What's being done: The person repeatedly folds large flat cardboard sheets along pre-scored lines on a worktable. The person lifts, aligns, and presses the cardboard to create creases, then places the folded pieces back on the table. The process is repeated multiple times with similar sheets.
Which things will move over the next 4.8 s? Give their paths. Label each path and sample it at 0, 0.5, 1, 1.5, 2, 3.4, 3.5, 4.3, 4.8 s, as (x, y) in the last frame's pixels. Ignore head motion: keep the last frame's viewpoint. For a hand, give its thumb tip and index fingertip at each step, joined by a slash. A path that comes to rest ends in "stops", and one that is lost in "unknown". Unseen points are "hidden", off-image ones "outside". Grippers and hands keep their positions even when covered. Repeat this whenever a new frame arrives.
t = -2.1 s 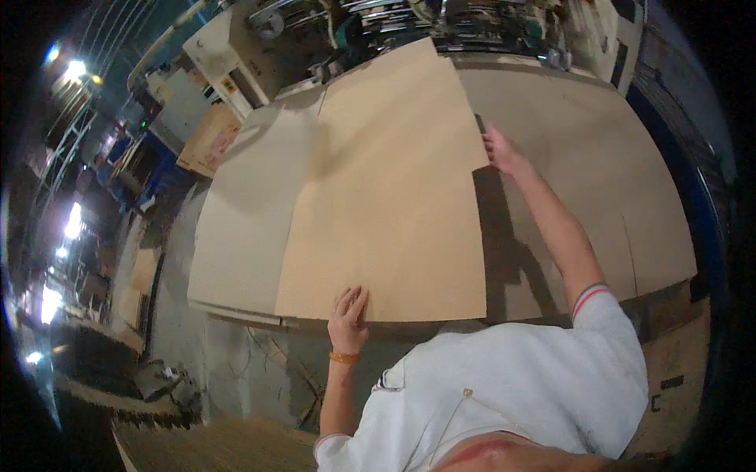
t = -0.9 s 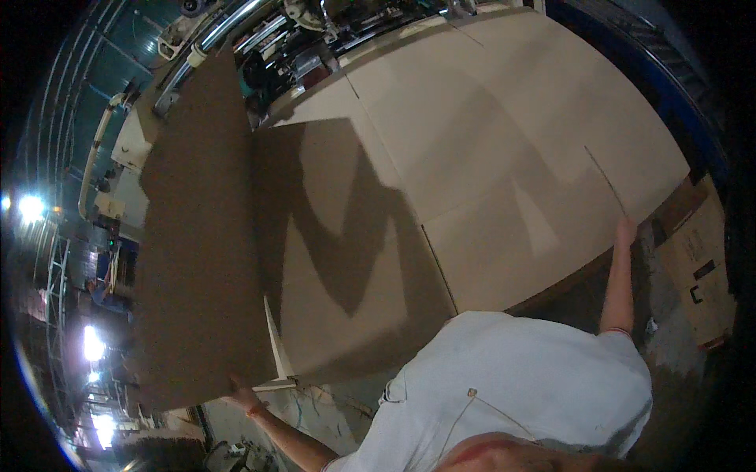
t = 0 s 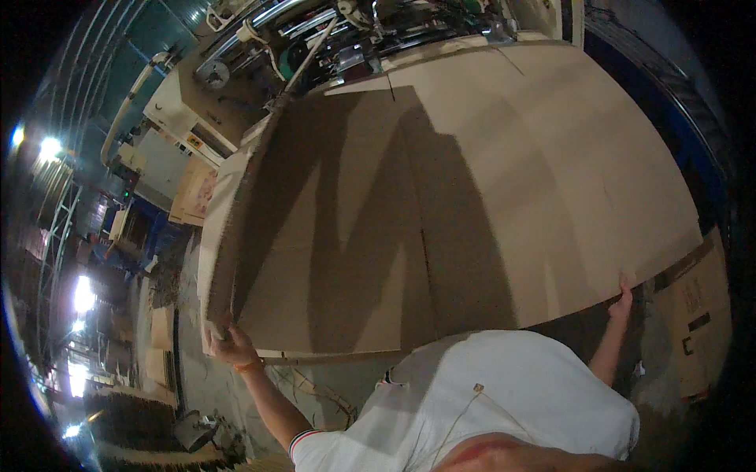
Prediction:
large brown scored cardboard sheet: (425, 212) (423, 217) (431, 199) (468, 194) (479, 189) (436, 155) (439, 153) (418, 166) (400, 186)
left hand: (226, 315)/(215, 309) (206, 322)/(201, 316) (222, 311)/(216, 304) (243, 297)/(239, 291) (246, 295)/(244, 294) (404, 273)/(407, 255) (406, 275)/(409, 256) (418, 271)/(418, 255) (419, 271)/(421, 251)
right hand: (623, 276)/(620, 271) (638, 282)/(637, 274) (631, 284)/(630, 277) (639, 305)/(628, 303) (675, 266)/(674, 259) (575, 226)/(563, 208) stops

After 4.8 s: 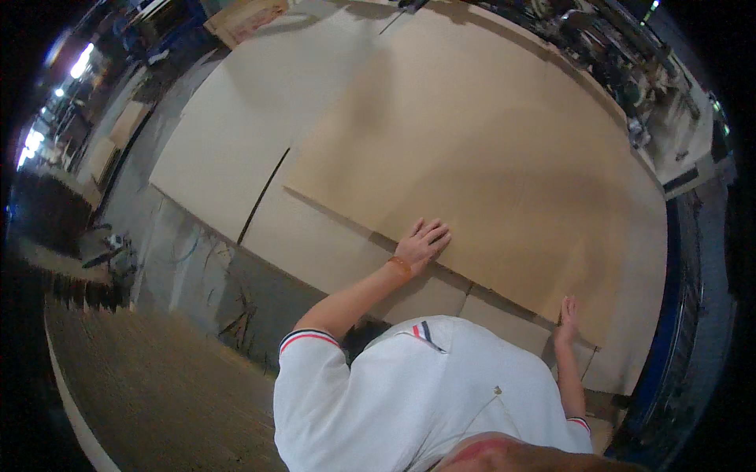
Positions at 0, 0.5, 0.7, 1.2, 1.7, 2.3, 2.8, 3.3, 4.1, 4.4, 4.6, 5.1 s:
large brown scored cardboard sheet: (472, 159) (505, 171) (515, 177) (527, 187) (503, 197) (442, 186) (415, 185) (370, 171) (368, 140) (387, 126) (393, 128) (459, 105)
left hand: (433, 250)/(450, 235) (403, 244)/(416, 229) (387, 235)/(402, 222) (384, 231)/(400, 220) (406, 296)/(428, 286) (268, 272)/(281, 264) (234, 276)/(240, 262) (188, 224)/(188, 215) (251, 168)/(235, 163) (323, 86)/(305, 79) (341, 68)/(321, 61) outside/(323, 1)
right hand: (564, 319)/(564, 296) (539, 323)/(547, 299) (509, 319)/(519, 301) (499, 324)/(513, 306) (552, 354)/(562, 337) (433, 364)/(442, 343) (501, 381)/(510, 384) (396, 378)/(401, 384) (514, 242)/(503, 244) (531, 177)/(523, 180) (529, 154)/(522, 161) (531, 151)/(526, 155)

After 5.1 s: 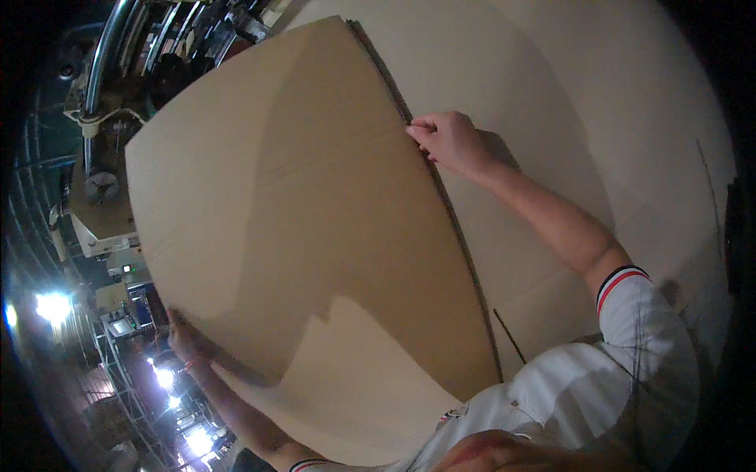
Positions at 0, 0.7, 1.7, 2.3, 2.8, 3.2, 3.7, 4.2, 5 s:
large brown scored cardboard sheet: (307, 230) (333, 214) (356, 261) (380, 321) (383, 328) (384, 329) (396, 316) (430, 268) (464, 208)
left hand: (175, 320)/(179, 313) (204, 289)/(216, 279) (289, 390)/(291, 387) (286, 401)/(298, 403) (266, 373)/(284, 383) (279, 373)/(296, 384) (299, 353)/(313, 356) (368, 338)/(357, 336) (512, 307)/(487, 290)
right hand: (409, 129)/(415, 133) (419, 113)/(426, 141) (453, 175)/(470, 199) (511, 323)/(529, 338) (490, 327)/(513, 333) (480, 328)/(493, 321) (519, 336)/(534, 346) (613, 189)/(618, 206) (588, 234)/(597, 196)

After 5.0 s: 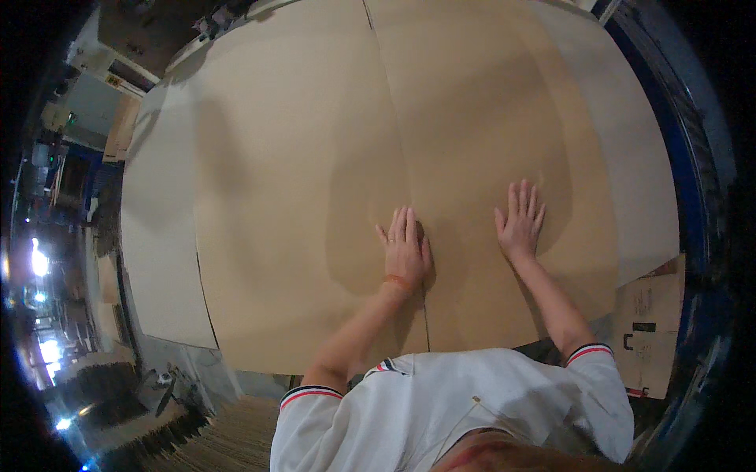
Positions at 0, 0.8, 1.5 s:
large brown scored cardboard sheet: (404, 171) (420, 206) (410, 189)
left hand: (421, 240)/(408, 210) (378, 359)/(373, 331) (347, 353)/(345, 346)
right hand: (499, 209)/(515, 184) (477, 315)/(483, 295) (496, 328)/(510, 297)

